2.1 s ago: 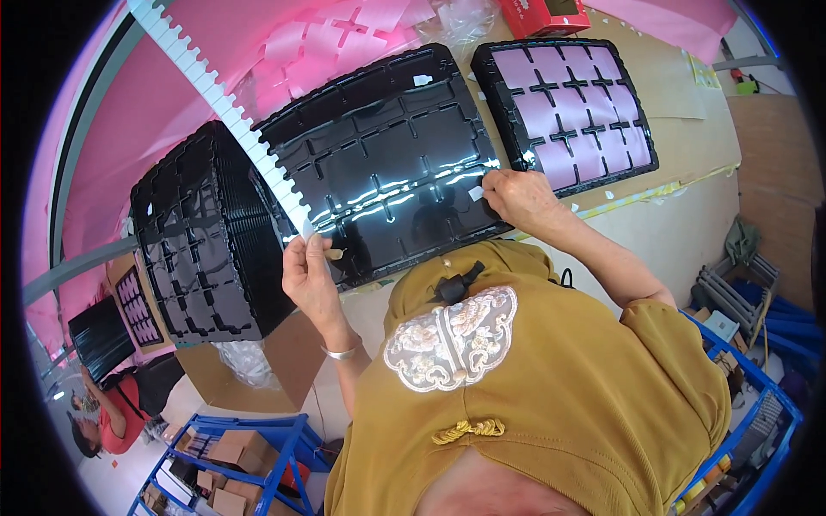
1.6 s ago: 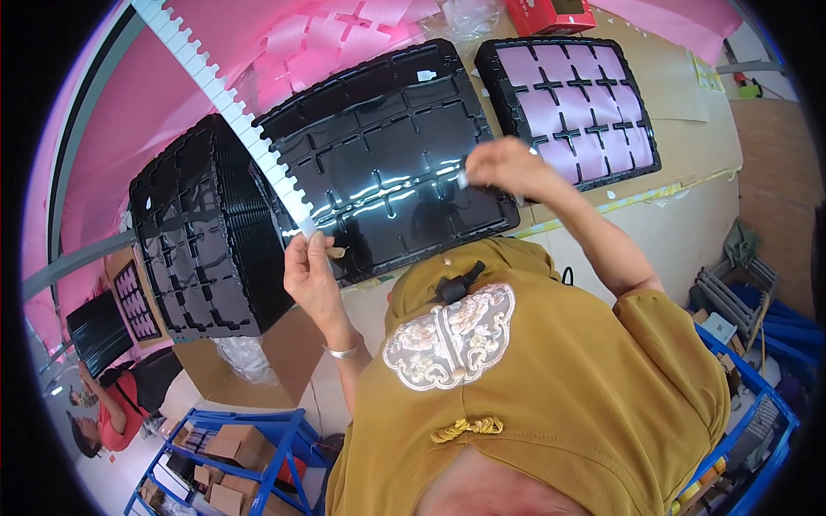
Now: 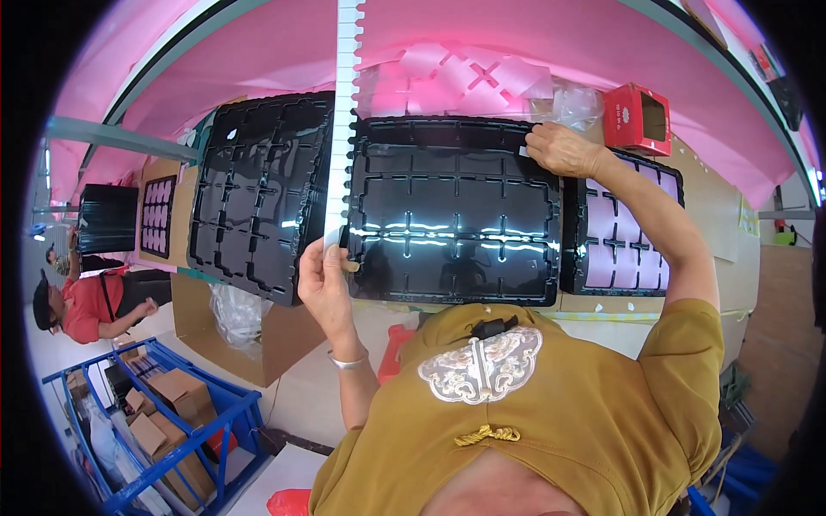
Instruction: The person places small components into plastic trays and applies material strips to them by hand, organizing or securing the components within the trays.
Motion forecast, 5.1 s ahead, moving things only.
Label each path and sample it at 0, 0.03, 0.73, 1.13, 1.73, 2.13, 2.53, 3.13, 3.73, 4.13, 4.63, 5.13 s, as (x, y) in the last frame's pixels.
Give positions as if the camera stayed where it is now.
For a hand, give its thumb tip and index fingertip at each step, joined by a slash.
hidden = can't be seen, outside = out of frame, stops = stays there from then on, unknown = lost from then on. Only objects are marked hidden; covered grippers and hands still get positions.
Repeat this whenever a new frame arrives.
white notched strip of adhesive tabs: (345, 123) (342, 122) (324, 111) (383, 95) (383, 95) (383, 95) (383, 95) (383, 95) (389, 91) (405, 86) (422, 94) (422, 94)
small white tab: (524, 151) (524, 151) (521, 151) (521, 151) (521, 151) (521, 151) (521, 151) (520, 151) (519, 150) (526, 129) (662, 122) hidden
left hand: (332, 246)/(331, 238) (332, 247)/(330, 239) (254, 196)/(228, 175) (520, 160)/(521, 156) (527, 153)/(522, 146) (501, 147)/(495, 142) (499, 146)/(497, 147) (401, 196)/(400, 197) (368, 221)/(367, 220) (366, 228)/(365, 226) (322, 274)/(327, 270) (329, 255)/(344, 247)
right hand: (542, 158)/(542, 153) (542, 157)/(542, 152) (535, 151)/(527, 156) (556, 151)/(548, 151) (592, 188)/(583, 184) (588, 189)/(579, 184) (530, 156)/(530, 147) (526, 150)/(532, 152) (525, 148)/(531, 147) (528, 123)/(533, 124) (661, 134)/(666, 131) (555, 194)/(556, 191)

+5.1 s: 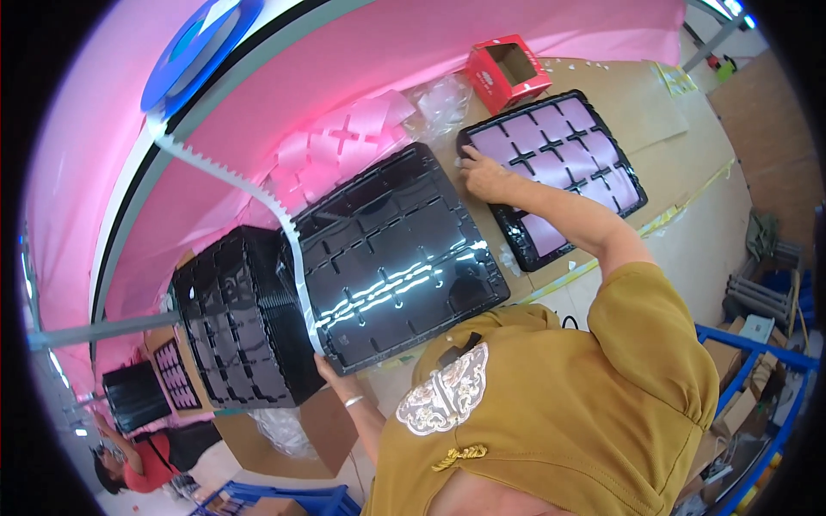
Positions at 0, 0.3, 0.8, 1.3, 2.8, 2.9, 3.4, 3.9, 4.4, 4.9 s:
black plastic tray: (391, 258) (390, 257) (410, 249) (432, 237) (413, 250) stops
pink sheet with cross cutouts: (342, 144) (342, 144) (342, 144) (342, 144) (337, 141) (341, 135) (399, 151) (406, 230) (416, 247) (417, 247)
left hand: (317, 348)/(326, 335) (309, 334)/(319, 324) (325, 314)/(337, 307) (346, 307)/(326, 299) (320, 200)/(315, 196) (304, 191)/(302, 189) (324, 177)/(338, 178) (336, 272)/(337, 270) (353, 306)/(335, 300) (364, 310)/(338, 297)
right hand: (475, 188)/(476, 184) (480, 180)/(485, 177) (488, 195)/(481, 206) (518, 171)/(509, 186) (357, 89)/(364, 92) (365, 72)/(360, 76) (453, 84)/(437, 93) (486, 228)/(486, 198) (505, 261)/(492, 223) (513, 258)/(499, 230)

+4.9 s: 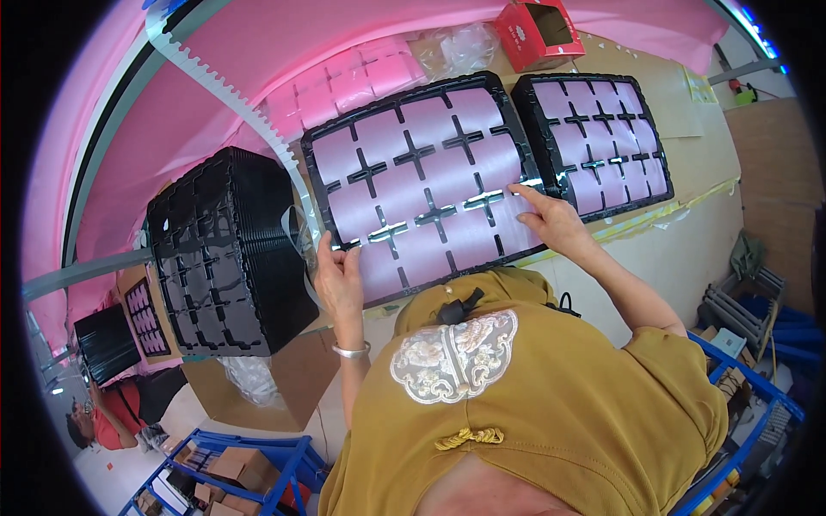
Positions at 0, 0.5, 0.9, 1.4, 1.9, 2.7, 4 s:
black plastic tray: (423, 188) (423, 188) (423, 188) (423, 188) (423, 188) (423, 188) (449, 184)
pink sheet with cross cutouts: (423, 188) (426, 188) (426, 188) (426, 185) (423, 187) (426, 192) (448, 182)
left hand: (355, 251)/(328, 234) (342, 257)/(313, 246) (447, 234)/(434, 201) (438, 221)/(416, 189) (409, 192)/(377, 163) (375, 208)/(358, 186) (326, 251)/(322, 242)
right hand: (523, 217)/(513, 184) (531, 224)/(521, 206) (517, 188)/(505, 174) (504, 173)/(498, 165) (489, 143)/(481, 130) (506, 151)/(488, 139) (558, 167)/(556, 159)

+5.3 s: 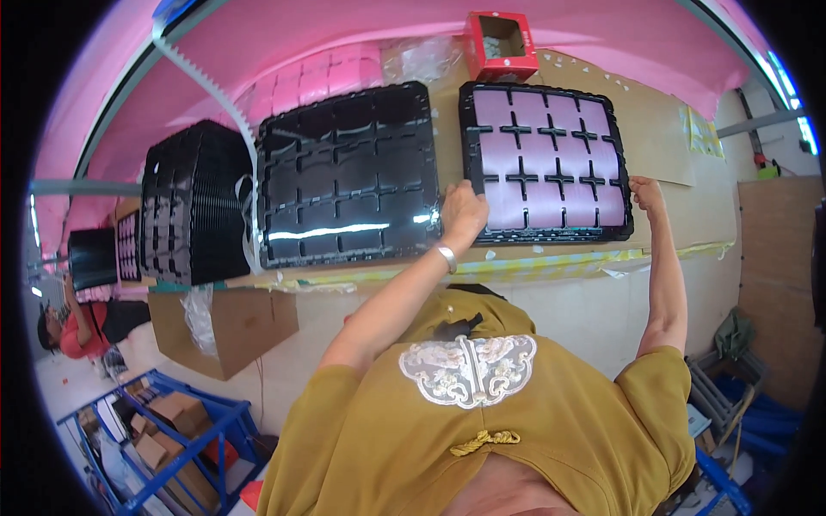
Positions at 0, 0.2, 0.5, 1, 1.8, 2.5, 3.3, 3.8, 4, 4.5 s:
white notched strip of adhesive tabs: (239, 123) (239, 123) (239, 123) (239, 123) (239, 123) (239, 123) (239, 123) (239, 123) (239, 123) (272, 64)
black plastic tray: (346, 175) (346, 175) (346, 175) (346, 175) (346, 175) (346, 175) (346, 175) (370, 150) (368, 151) (354, 143)
red plastic stool: hidden (327, 356) (327, 356) (363, 380) (367, 375) (362, 372) (333, 326) stops
left hand: (479, 197)/(471, 193) (509, 231)/(496, 217) (465, 286)/(461, 280) (404, 408)/(411, 413) (395, 391)/(398, 389) (385, 378)/(386, 375) (268, 194)/(261, 191) (280, 180)/(280, 181) (271, 122)/(260, 118) (281, 113)/(286, 95)
right hand: (629, 183)/(626, 182) (639, 184)/(634, 184) (639, 174)/(636, 178) (600, 143)/(602, 135) (522, 218)/(504, 200) (450, 275)/(447, 268) (452, 125)/(451, 108) (464, 111)/(467, 98) (464, 106)/(467, 93) (384, 72)/(383, 56)

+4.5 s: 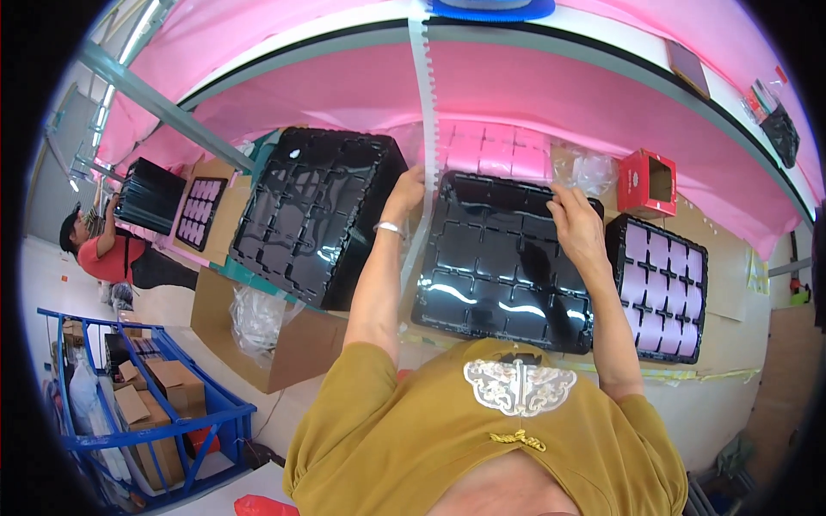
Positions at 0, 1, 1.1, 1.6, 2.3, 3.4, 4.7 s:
white notched strip of adhesive tabs: (430, 135) (430, 163) (433, 162) (414, 152) (432, 162) (434, 169) (436, 181)
small wooden-handled pick: hidden hidden hidden (427, 253) hidden (442, 272) (437, 272)
small white tab: hidden (437, 235) (438, 235) (463, 200) stops
small white tab: hidden hidden hidden hidden (434, 226) (576, 222) (576, 222)
left hand: (427, 188)/(435, 170) (435, 246)/(436, 242) (431, 240)/(429, 237) (415, 236)/(417, 229) (428, 239)/(427, 235) (431, 243)/(437, 242) (430, 244)/(437, 244)
right hand: (554, 206)/(556, 187) (441, 234)/(446, 236) (444, 234)/(448, 240) (469, 199)/(476, 193) (436, 224)/(444, 231) (468, 229)/(471, 225) (453, 222)/(459, 220)

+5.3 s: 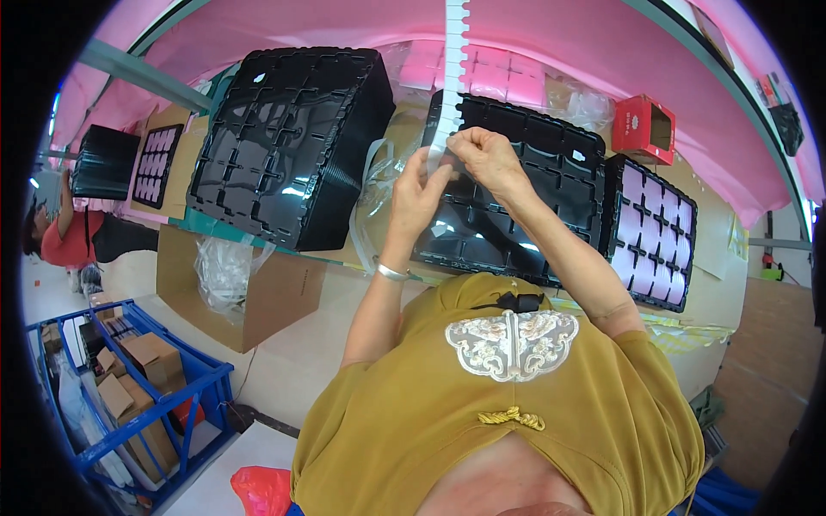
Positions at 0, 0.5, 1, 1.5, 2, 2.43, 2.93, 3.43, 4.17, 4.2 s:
white notched strip of adhesive tabs: (453, 90) (447, 82) (400, 90) (431, 108) stops
small white tab: hidden (437, 229) (437, 229) (437, 229) hidden hidden hidden (492, 239) hidden hidden
small white tab: hidden (444, 137) (563, 236) (568, 259) (572, 257) (572, 257) (572, 257) (572, 257) hidden hidden
left hand: (444, 163)/(445, 157) (441, 151)/(442, 153) (396, 151)/(398, 149) (429, 203)/(426, 199) (437, 224)/(431, 229) (426, 231)/(420, 233) (430, 225)/(424, 228) (488, 239)/(485, 243) (562, 260)/(559, 259) (562, 260)/(558, 259)
right hand: (448, 141)/(451, 148) (449, 136)/(452, 144) (571, 237)/(571, 238) (573, 260)/(584, 257) (588, 246)/(594, 248) (598, 234)/(603, 236) (591, 232)/(596, 232) (597, 233)/(601, 232) stops

